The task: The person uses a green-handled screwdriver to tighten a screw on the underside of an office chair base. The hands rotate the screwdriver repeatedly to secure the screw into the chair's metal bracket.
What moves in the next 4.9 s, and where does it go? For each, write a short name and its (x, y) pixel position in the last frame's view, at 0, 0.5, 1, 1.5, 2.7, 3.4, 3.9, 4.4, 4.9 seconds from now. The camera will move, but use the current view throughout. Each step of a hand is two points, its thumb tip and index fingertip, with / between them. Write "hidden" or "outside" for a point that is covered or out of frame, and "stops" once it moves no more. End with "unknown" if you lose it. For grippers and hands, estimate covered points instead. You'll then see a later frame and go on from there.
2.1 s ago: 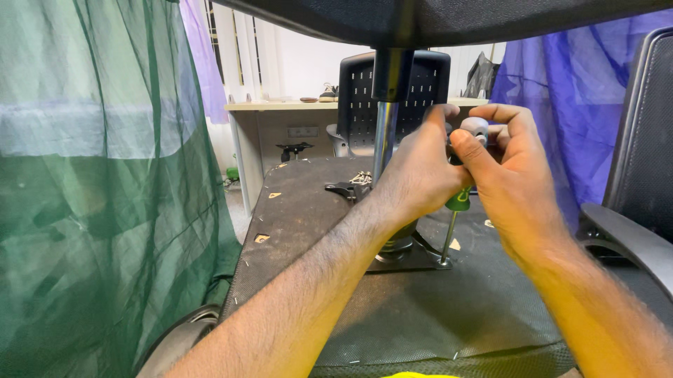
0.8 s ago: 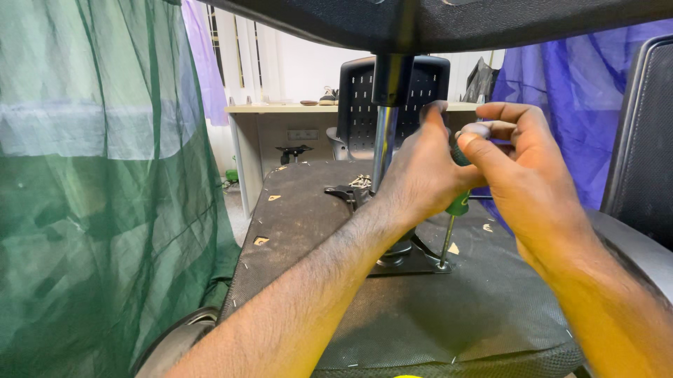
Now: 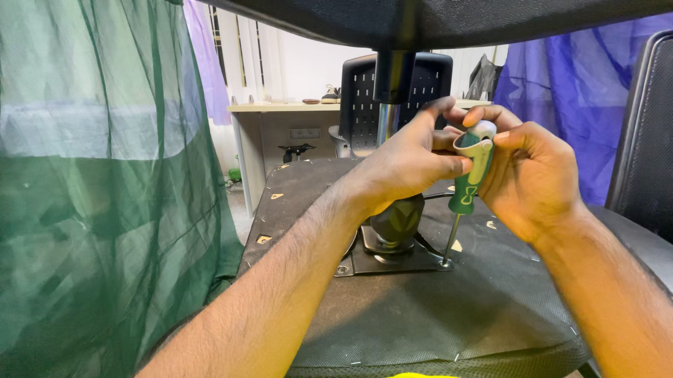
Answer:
left hand: (469, 164)/(448, 99) (483, 166)/(450, 106) (482, 171)/(462, 119) (480, 170)/(449, 105) (477, 169)/(455, 117) (475, 171)/(467, 125) (482, 167)/(464, 120) (480, 169)/(466, 123) (480, 166)/(462, 118)
right hand: (505, 132)/(470, 114) (468, 138)/(471, 112) (495, 134)/(477, 120) (482, 125)/(464, 119) (486, 121)/(470, 116) (489, 129)/(475, 118) (473, 123)/(462, 111) (471, 133)/(464, 111) (463, 134)/(458, 112)

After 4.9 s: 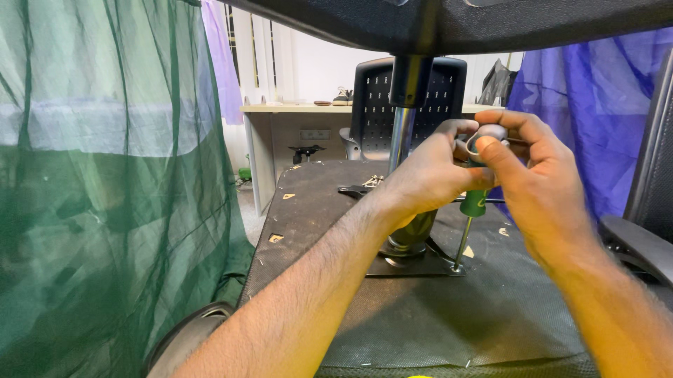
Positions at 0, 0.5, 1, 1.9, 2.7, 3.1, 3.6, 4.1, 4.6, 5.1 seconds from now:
left hand: (499, 174)/(482, 125) (498, 174)/(483, 134) (494, 181)/(483, 133) (487, 177)/(486, 132) (499, 182)/(480, 133) (500, 183)/(494, 127) (508, 193)/(496, 142) (494, 178)/(482, 132) (508, 191)/(502, 152) (494, 184)/(492, 140)
right hand: (483, 142)/(479, 119) (476, 148)/(474, 128) (510, 134)/(485, 126) (521, 140)/(493, 124) (494, 142)/(487, 124) (515, 130)/(495, 127) (481, 144)/(479, 131) (532, 126)/(503, 119) (474, 146)/(487, 137) (512, 140)/(499, 125)

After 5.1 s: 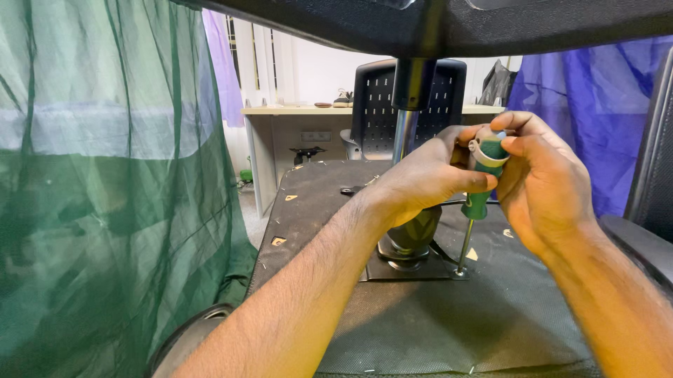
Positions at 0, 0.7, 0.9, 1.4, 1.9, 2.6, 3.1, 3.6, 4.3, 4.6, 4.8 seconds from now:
green-handled screwdriver: (476, 201) (481, 198) (485, 197) (481, 205) (490, 203) (480, 206) (489, 205) (480, 204) (484, 198) (475, 199) (476, 197)
small silver screw: (460, 272) (468, 270) (474, 274) (470, 274) (469, 284) (467, 284) (467, 285) (466, 281) stops
left hand: (495, 183)/(492, 139) (502, 184)/(485, 143) (497, 183)/(486, 140) (504, 193)/(490, 158) (500, 177)/(490, 141) (499, 187)/(476, 138) (484, 180)/(459, 123) (498, 182)/(456, 130) (449, 243)/(420, 197) (444, 222)/(419, 206) (446, 221)/(423, 209)
right hand: (512, 139)/(499, 124) (498, 143)/(497, 121) (517, 136)/(496, 116) (469, 155)/(487, 128) (521, 142)/(503, 128) (480, 160)/(502, 133) (523, 153)/(513, 128) (486, 148)/(513, 108) (517, 137)/(498, 124) (473, 167)/(480, 127) (472, 164)/(481, 124)

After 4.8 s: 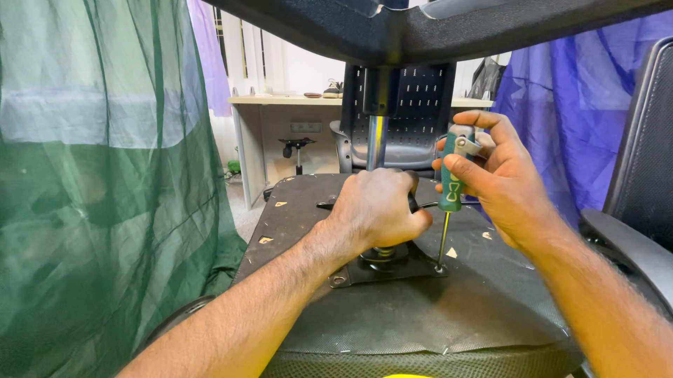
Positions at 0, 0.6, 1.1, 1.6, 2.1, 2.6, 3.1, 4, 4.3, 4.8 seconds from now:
green-handled screwdriver: (451, 192) (460, 191) (464, 195) (459, 198) (462, 192) (452, 202) (460, 199) (446, 203) (456, 197) (460, 198)
small silver screw: (440, 269) (444, 275) (443, 274) (446, 276) stops
left hand: (423, 215)/(402, 203) (420, 215)/(402, 206) (424, 212)/(412, 195) (427, 215)/(413, 201) (456, 177)/(445, 130) (468, 187)/(453, 157) (464, 175)/(454, 136) (467, 180)/(454, 143) (459, 152)/(454, 119) (480, 167)/(455, 114)
right hand: (448, 159)/(457, 120) (459, 154)/(467, 117) (447, 164)/(478, 122) (457, 166)/(466, 127) (475, 156)/(468, 121) (445, 152)/(469, 123) (485, 135)/(480, 124) (429, 153)/(453, 127) (474, 137)/(456, 121) (478, 130)/(469, 113)

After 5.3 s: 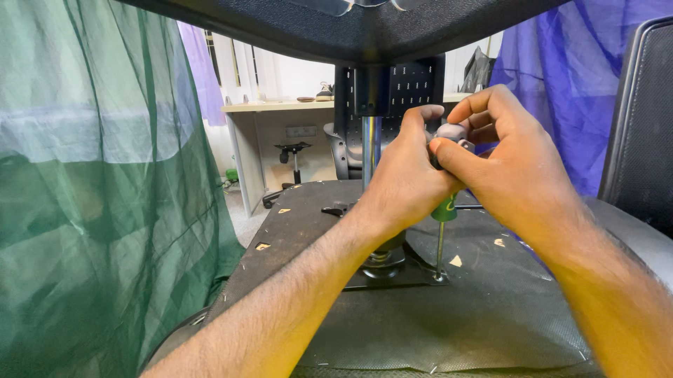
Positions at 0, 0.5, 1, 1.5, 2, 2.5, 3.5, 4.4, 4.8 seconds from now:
green-handled screwdriver: (445, 204) (448, 197) (452, 206) (458, 194) (450, 197) (448, 209) (447, 207) (447, 198) (448, 207)
left hand: (475, 171)/(434, 109) (447, 163)/(439, 107) (465, 170)/(435, 100) (462, 162)/(428, 118) (462, 176)/(444, 144) (478, 194)/(438, 159) (478, 184)/(441, 134) (459, 179)/(424, 125) (469, 182)/(437, 160)
right hand: (438, 146)/(456, 123) (476, 135)/(457, 119) (444, 148)/(457, 122) (488, 137)/(467, 122) (466, 131)/(458, 110) (446, 142)/(445, 124) (435, 147)/(448, 126) (473, 124)/(456, 112) (435, 143)/(455, 113)

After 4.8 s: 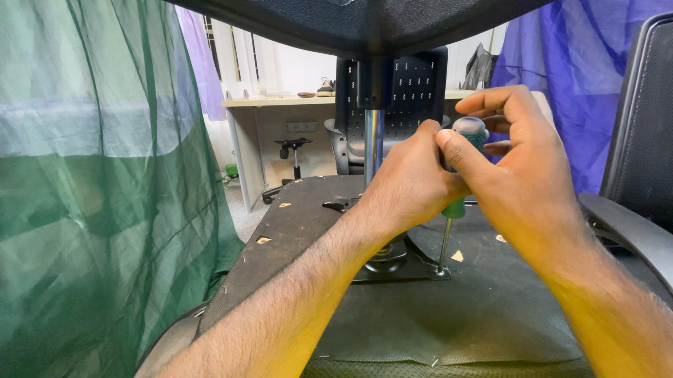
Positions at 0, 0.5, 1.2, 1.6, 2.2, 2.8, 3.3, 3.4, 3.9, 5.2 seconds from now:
left hand: (477, 177)/(444, 154) (465, 174)/(439, 130) (477, 177)/(439, 123) (482, 183)/(450, 124) (474, 176)/(436, 112) (489, 181)/(446, 131) (457, 168)/(451, 134) (467, 170)/(448, 133) (471, 177)/(452, 168) (470, 177)/(437, 133)
right hand: (444, 137)/(466, 106) (482, 125)/(462, 110) (449, 144)/(471, 107) (471, 137)/(470, 117) (490, 120)/(478, 101) (467, 134)/(461, 114) (485, 124)/(455, 107) (493, 119)/(466, 103) (445, 150)/(465, 123) (445, 150)/(462, 118)

